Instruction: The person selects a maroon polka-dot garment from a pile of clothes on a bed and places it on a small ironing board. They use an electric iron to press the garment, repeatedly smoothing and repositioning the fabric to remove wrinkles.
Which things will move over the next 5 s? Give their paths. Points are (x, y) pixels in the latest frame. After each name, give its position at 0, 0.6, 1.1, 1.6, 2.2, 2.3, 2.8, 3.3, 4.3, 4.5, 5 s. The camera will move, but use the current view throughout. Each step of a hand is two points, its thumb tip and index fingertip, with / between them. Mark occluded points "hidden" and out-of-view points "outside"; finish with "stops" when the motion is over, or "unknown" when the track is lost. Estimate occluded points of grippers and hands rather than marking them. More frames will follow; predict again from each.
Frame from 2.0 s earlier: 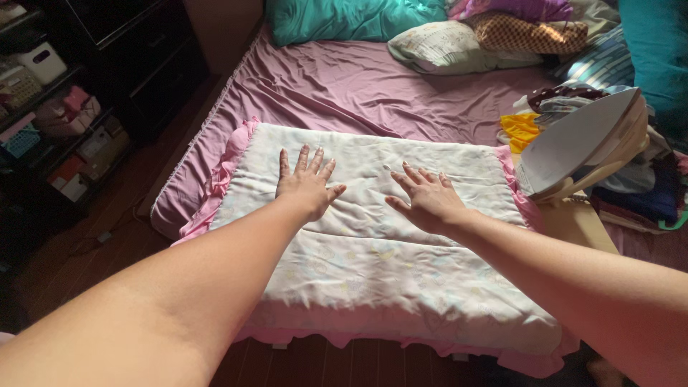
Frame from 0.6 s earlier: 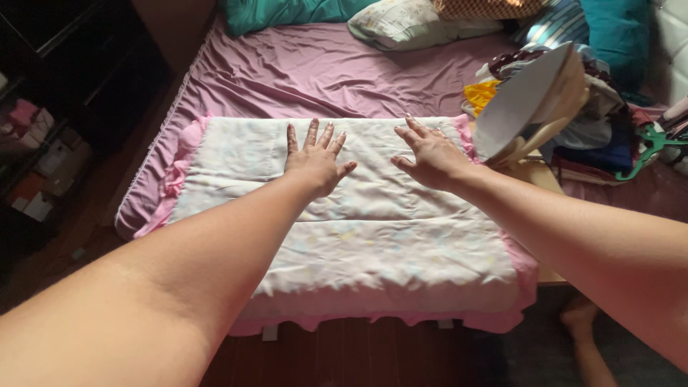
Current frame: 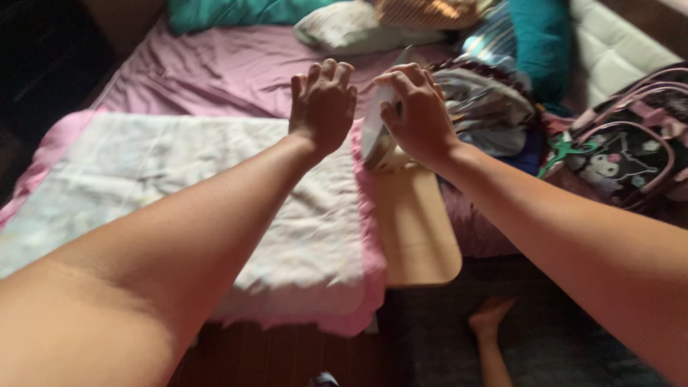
maroon polka-dot garment: (489, 73) (489, 73) (489, 73) (489, 73) (489, 73) (489, 73) (463, 84) (472, 63) (424, 49) (346, 59) (230, 92)
gray-blue garment: (484, 102) (484, 102) (484, 102) (484, 102) (484, 102) (466, 85) (447, 99) (443, 91) (435, 118) stops
left hand: (354, 90)/(349, 69) (501, 85)/(506, 68) (492, 93)/(494, 74) (476, 118)/(472, 103) (465, 130)/(461, 118) (464, 127)/(461, 118) (459, 126)/(459, 114) (471, 100)/(459, 101) outside outside/(294, 0) (147, 87)/(156, 90)
right hand: (385, 108)/(381, 82) (496, 104)/(499, 99) (497, 107)/(497, 95) (492, 124)/(493, 110) (476, 131)/(476, 116) (470, 129)/(470, 115) (483, 115)/(487, 102) (470, 105)/(471, 109) (417, 63)/(420, 59) (355, 36)/(356, 32) (251, 49)/(241, 36)

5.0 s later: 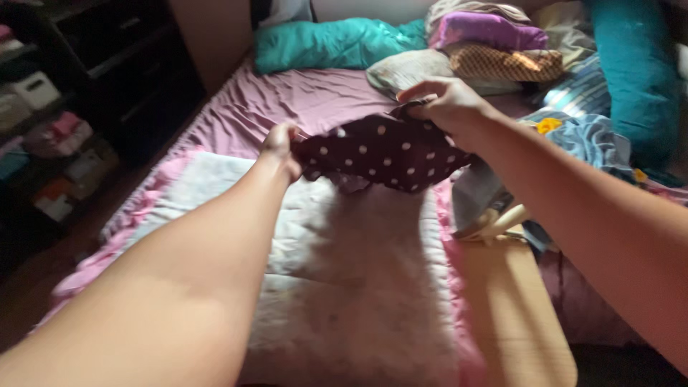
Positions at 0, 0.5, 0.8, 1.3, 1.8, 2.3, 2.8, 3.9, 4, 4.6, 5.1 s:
maroon polka-dot garment: (385, 153) (360, 175) (366, 202) (317, 189) (264, 206) (310, 211) (294, 177) (300, 144) (299, 139) (295, 206) (308, 221)
left hand: (297, 122)/(303, 126) (294, 151)/(326, 162) (361, 170)/(369, 171) (317, 165)/(325, 178) (249, 137)/(268, 146) (272, 146)/(278, 157) (248, 114)/(266, 125) (243, 60)/(251, 65) (243, 55)/(252, 61) (287, 237)/(285, 240) (345, 195)/(336, 197)
right hand: (408, 112)/(401, 99) (375, 141)/(370, 134) (367, 181)/(363, 174) (393, 235)/(399, 224) (384, 200)/(385, 200) (426, 175)/(430, 179) (412, 161)/(410, 157) (400, 162)/(395, 162) (416, 151)/(415, 156) (358, 200)/(369, 189) (351, 205)/(354, 193)

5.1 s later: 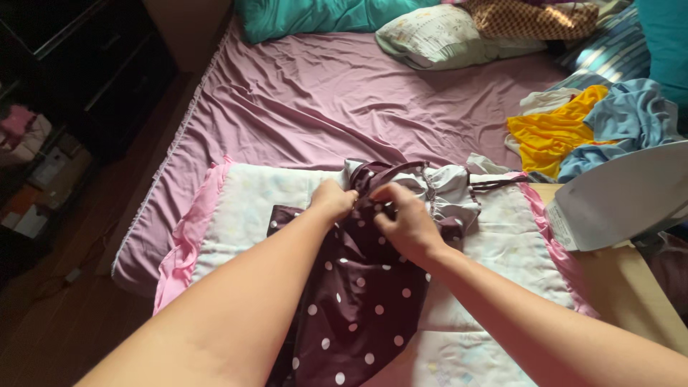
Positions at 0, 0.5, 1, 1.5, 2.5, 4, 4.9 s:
maroon polka-dot garment: (360, 285) (361, 284) (355, 275) (358, 266) (364, 238) (339, 163) (315, 185)
left hand: (356, 198)/(343, 199) (366, 185)/(361, 192) (360, 171)/(355, 179) (364, 154)/(358, 162) (318, 193)/(313, 173) (239, 153)/(282, 163) (236, 176)/(284, 168)
right hand: (379, 220)/(378, 203) (367, 195)/(376, 195) (361, 182)/(363, 193) (370, 168)/(376, 171) (429, 182)/(436, 171) (446, 184)/(439, 182) (370, 225)/(373, 222)

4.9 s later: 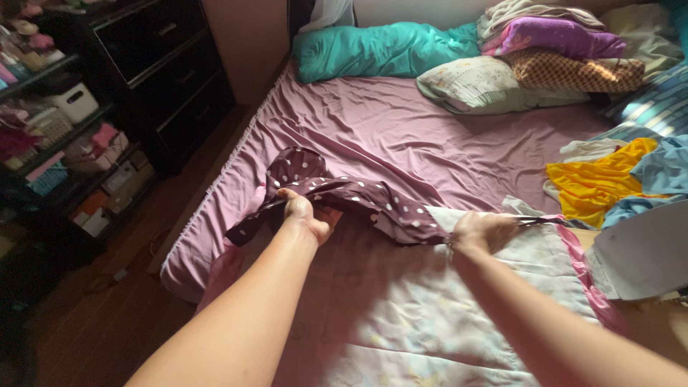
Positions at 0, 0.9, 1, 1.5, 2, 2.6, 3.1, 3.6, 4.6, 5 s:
maroon polka-dot garment: (349, 201) (386, 221) (386, 226) (388, 247) (381, 251) (386, 251) (384, 250) (400, 264) (386, 247) (375, 239)
cream electric iron: (645, 247) (645, 247) (645, 247) (645, 247) (645, 247) (645, 247) outside outside (499, 303) (424, 285)
left hand: (282, 186)/(323, 185) (305, 217)/(297, 227) (293, 226)/(290, 235) (283, 263)/(261, 244) (270, 255)/(272, 245) (497, 309)/(505, 272) (527, 299)/(531, 296) (505, 286)/(509, 277) (333, 243)/(301, 251) (303, 244)/(295, 243)
right hand: (397, 242)/(399, 240) (487, 225)/(501, 222) (504, 222)/(523, 221) (523, 256)/(566, 262) (432, 286)/(433, 252) (664, 306)/(656, 304) (682, 265)/outside (641, 223)/(650, 212) (471, 286)/(465, 269) (405, 269)/(406, 253)

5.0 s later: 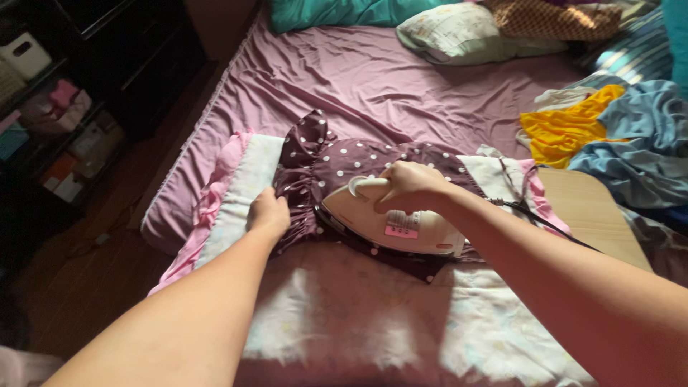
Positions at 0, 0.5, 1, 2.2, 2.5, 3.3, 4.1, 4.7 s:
maroon polka-dot garment: (355, 188) (360, 197) (375, 198) (373, 203) (372, 204) (368, 206) (380, 206) (368, 209)
cream electric iron: (396, 218) (431, 215) (484, 214) (494, 217) (461, 201) (418, 190) (447, 193) (392, 175)
left hand: (282, 196)/(275, 195) (280, 195)/(272, 192) (297, 184)/(274, 192) (302, 174)/(288, 182) (302, 179)/(288, 187) (331, 159)/(330, 183) (305, 168)/(296, 168) (298, 166)/(292, 174)
right hand: (381, 211)/(383, 196) (428, 195)/(440, 190) (482, 196)/(481, 193) (491, 194)/(498, 199) (455, 186)/(458, 182) (414, 173)/(420, 171) (440, 179)/(444, 171) (363, 163)/(381, 162)

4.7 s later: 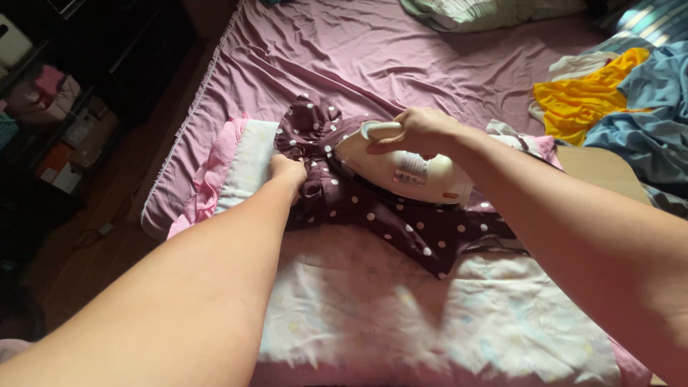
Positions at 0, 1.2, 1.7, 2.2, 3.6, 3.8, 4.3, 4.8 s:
maroon polka-dot garment: (376, 199) (373, 203) (381, 187) (415, 181) (415, 181) (415, 181) (430, 188) (404, 200)
cream electric iron: (403, 164) (397, 165) (475, 172) (576, 190) outside outside stops
left hand: (300, 154)/(294, 163) (298, 156)/(280, 163) (299, 158)/(275, 160) (373, 142)/(357, 111) (527, 253)/(532, 210) (527, 248)/(524, 203) (344, 187)/(295, 172) (361, 239)/(348, 219)
right hand: (371, 154)/(391, 150) (364, 153)/(388, 149) (441, 142)/(471, 150) (560, 175)/(537, 164) (659, 214)/(662, 200) (601, 218)/(605, 219) (456, 227)/(481, 225) (475, 277)/(501, 229)

